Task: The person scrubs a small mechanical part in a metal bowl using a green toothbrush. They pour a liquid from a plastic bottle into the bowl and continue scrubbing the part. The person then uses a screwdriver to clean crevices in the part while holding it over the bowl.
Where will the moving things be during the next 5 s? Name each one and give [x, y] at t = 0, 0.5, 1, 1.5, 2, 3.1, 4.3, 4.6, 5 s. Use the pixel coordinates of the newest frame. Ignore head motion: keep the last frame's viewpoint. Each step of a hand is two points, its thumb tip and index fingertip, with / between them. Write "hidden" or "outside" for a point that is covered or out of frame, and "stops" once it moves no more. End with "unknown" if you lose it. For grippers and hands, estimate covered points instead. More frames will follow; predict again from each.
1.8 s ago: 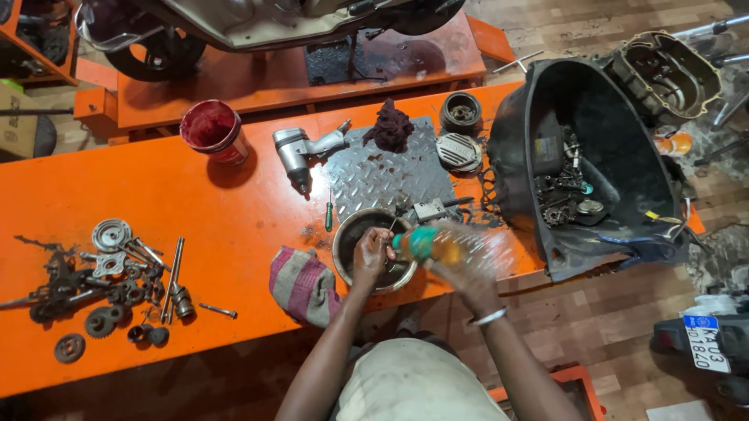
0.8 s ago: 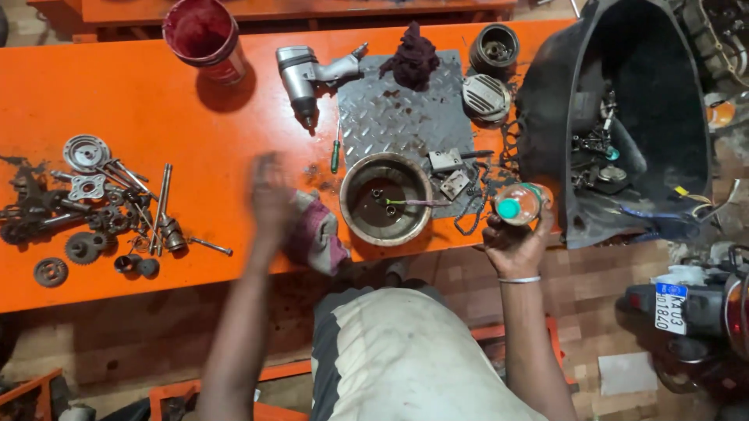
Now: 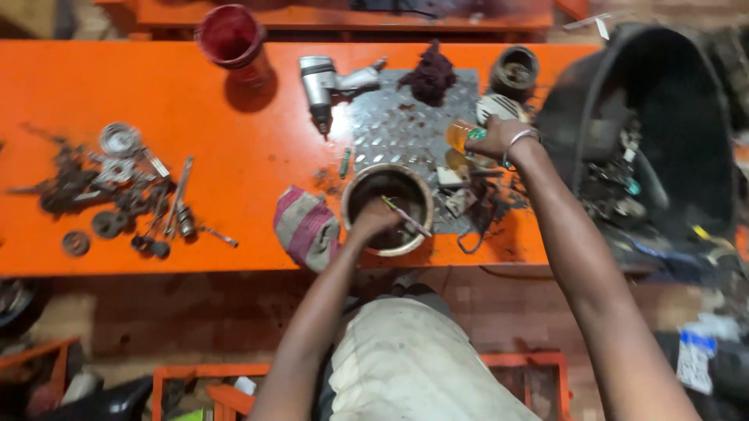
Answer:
clear plastic bottle with teal cap: [472, 137] [479, 165] [495, 221] [472, 226] [492, 223] [473, 147] [508, 140] stops
blue air blow gun: [652, 250] [652, 250] [652, 250] [652, 250] [652, 250] [652, 250] [741, 274] outside [405, 357]
small metal valve springs: [387, 192] [388, 188] [397, 201] [402, 199] [398, 203] [393, 222] [417, 241] [396, 270] [324, 290]
left hand: [400, 215]/[394, 217] [391, 189]/[387, 191] [397, 186]/[410, 191] [410, 183]/[409, 202] [401, 188]/[401, 177] [404, 202]/[400, 211] [410, 224]/[419, 223] [376, 253]/[391, 259] [309, 280]/[318, 275]
right hand: [469, 147]/[492, 120] [459, 186]/[465, 163] [458, 228]/[468, 197] [438, 228]/[452, 197] [454, 232]/[478, 198] [494, 148]/[463, 140] [676, 271]/[683, 274] [600, 269]/[606, 251] [415, 315]/[405, 292]

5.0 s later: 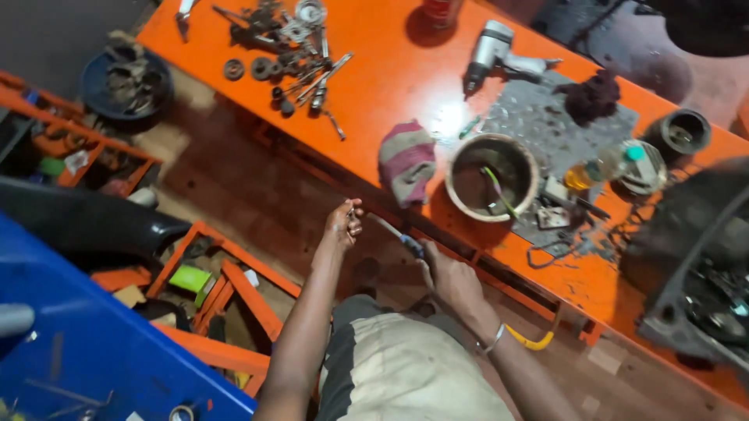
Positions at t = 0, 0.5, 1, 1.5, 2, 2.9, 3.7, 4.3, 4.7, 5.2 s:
blue air blow gun: [410, 243] [385, 220] [407, 227] [459, 252] [467, 284] [514, 293] [742, 418] [724, 398] stops
small metal valve springs: [355, 216] [357, 214] [363, 210] [379, 219] [402, 240] [290, 55] hidden hidden hidden hidden
black rubber gasket: [552, 251] [552, 251] [552, 251] [552, 251] [552, 251] [552, 251] [552, 251] [547, 254] [534, 263] [587, 274]
left hand: [349, 199]/[358, 201] [351, 191]/[365, 212] [367, 193]/[370, 204] [391, 223]/[387, 214] [409, 233]/[408, 232] [307, 63]/[296, 52] [534, 185]/[540, 176] [526, 264]/[543, 257] [538, 259]/[540, 248] [586, 283]/[615, 262]
right hand: [422, 264]/[426, 243] [407, 249]/[411, 234] [422, 248]/[428, 230] [452, 265]/[458, 251] [459, 298]/[463, 283] [497, 292]/[497, 296] [714, 412]/outside outside [529, 277]/[543, 266] [632, 283]/[625, 285]

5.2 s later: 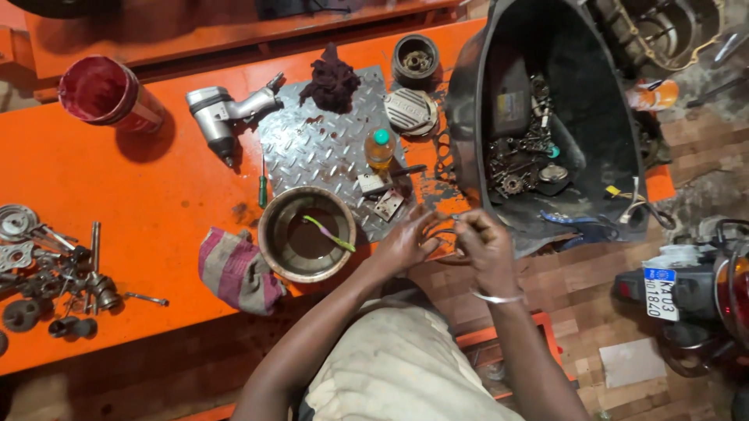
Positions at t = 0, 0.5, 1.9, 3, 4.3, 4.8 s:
black rubber gasket: [440, 228] [339, 171] [300, 107] stops
small rectangular metal engine part: [389, 205] [389, 205] [343, 228] [314, 228] [318, 228] [317, 221]
left hand: [439, 245]/[440, 213] [346, 181]/[350, 171] [312, 220]/[335, 214] [286, 210]/[309, 202] [301, 217]/[315, 209] [298, 208]/[310, 200]
right hand: [459, 225]/[458, 228] [452, 245]/[446, 244] [360, 217]/[356, 209] [342, 248]/[339, 227] [349, 233]/[350, 221] [335, 267]/[320, 234]

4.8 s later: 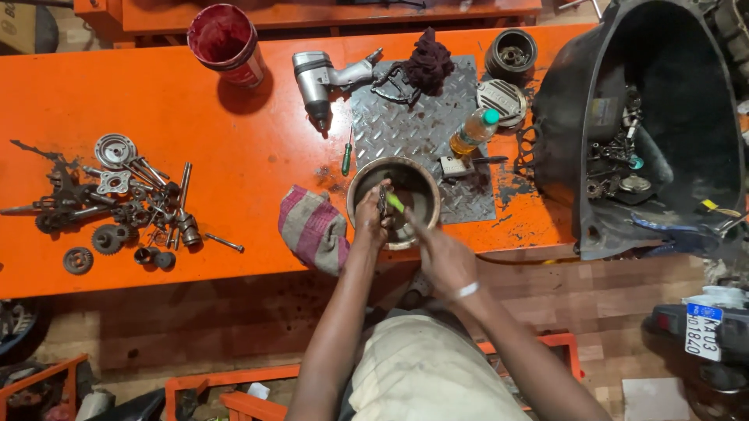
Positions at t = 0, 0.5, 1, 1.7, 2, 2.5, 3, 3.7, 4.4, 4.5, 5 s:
green and pink toothbrush: [410, 219] [411, 208] [408, 207] [405, 229] [415, 197] [408, 219] [408, 214] [419, 222] [408, 227] [406, 212] [414, 222]
left hand: [375, 187]/[387, 181] [391, 187]/[402, 185] [388, 190]/[394, 183] [385, 187]/[395, 183] [374, 184]/[396, 188] [367, 190]/[384, 184] [378, 191]/[390, 187] [368, 194]/[378, 187] [375, 192]/[389, 188] [367, 191]/[383, 186] [371, 187]/[387, 186]
right hand: [422, 244]/[411, 210] [421, 232]/[412, 204] [418, 236]/[409, 211] [412, 248]/[406, 217] [422, 215]/[417, 193] [417, 249]/[408, 219] [416, 247]/[410, 217] [426, 245]/[416, 226] [413, 254]/[407, 219] [413, 244]/[409, 211] [422, 247]/[415, 218]

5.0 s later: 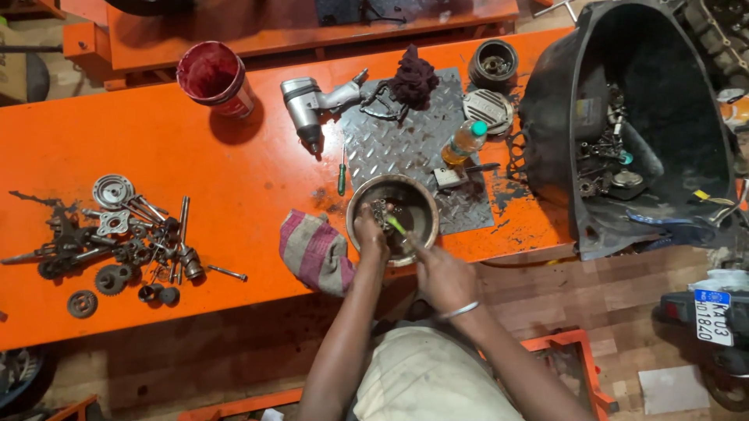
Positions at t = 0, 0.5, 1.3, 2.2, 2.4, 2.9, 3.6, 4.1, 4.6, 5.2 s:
green and pink toothbrush: [408, 236] [404, 239] [406, 238] [419, 218] [421, 229] [411, 234] [418, 231] [407, 231] [406, 244] [410, 228]
left hand: [364, 204]/[379, 201] [375, 204]/[388, 202] [370, 201]/[386, 195] [371, 201]/[388, 195] [372, 200]/[388, 193] [369, 205]/[381, 201] [361, 201]/[377, 200] [381, 192]/[394, 197] [373, 187]/[382, 191] [376, 194]/[386, 188]
right hand: [418, 260]/[409, 232] [418, 264]/[408, 234] [413, 271]/[408, 237] [423, 234]/[416, 211] [432, 242]/[419, 224] [417, 266]/[415, 229] [432, 257]/[420, 226] [417, 264]/[410, 230] [425, 277]/[415, 242] [410, 238]/[412, 238]

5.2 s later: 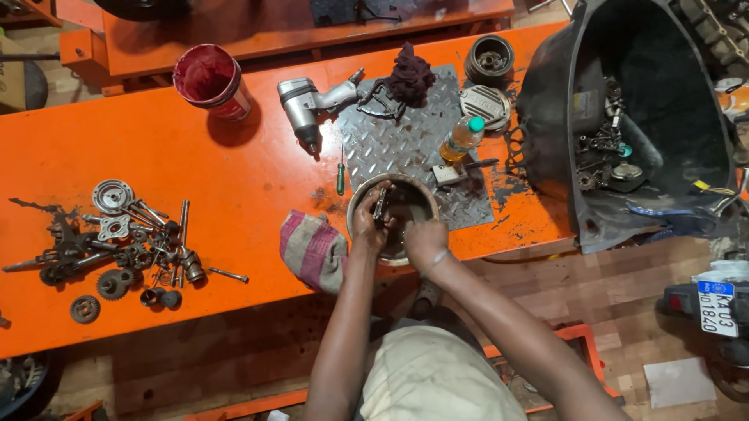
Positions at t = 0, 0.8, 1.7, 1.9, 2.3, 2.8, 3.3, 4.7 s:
green and pink toothbrush: [411, 225] [416, 216] [402, 235] [407, 224] [403, 232] [419, 221] [403, 217] [402, 202]
small rectangular metal engine part: [380, 203] [371, 206] [389, 213] [392, 218] [389, 214] [378, 210] [386, 212] [392, 210]
left hand: [376, 191]/[386, 184] [358, 188]/[374, 186] [385, 202]/[395, 196] [389, 203]/[398, 195] [383, 205]/[394, 199] [373, 196]/[381, 194] [377, 197]/[393, 197] [375, 195]/[392, 189]
right hand: [411, 234]/[413, 234] [395, 221]/[397, 223] [388, 217]/[386, 208] [396, 204]/[394, 196] [390, 219]/[388, 209] [399, 218]/[400, 220] [396, 204]/[396, 198] [412, 228]/[406, 204]

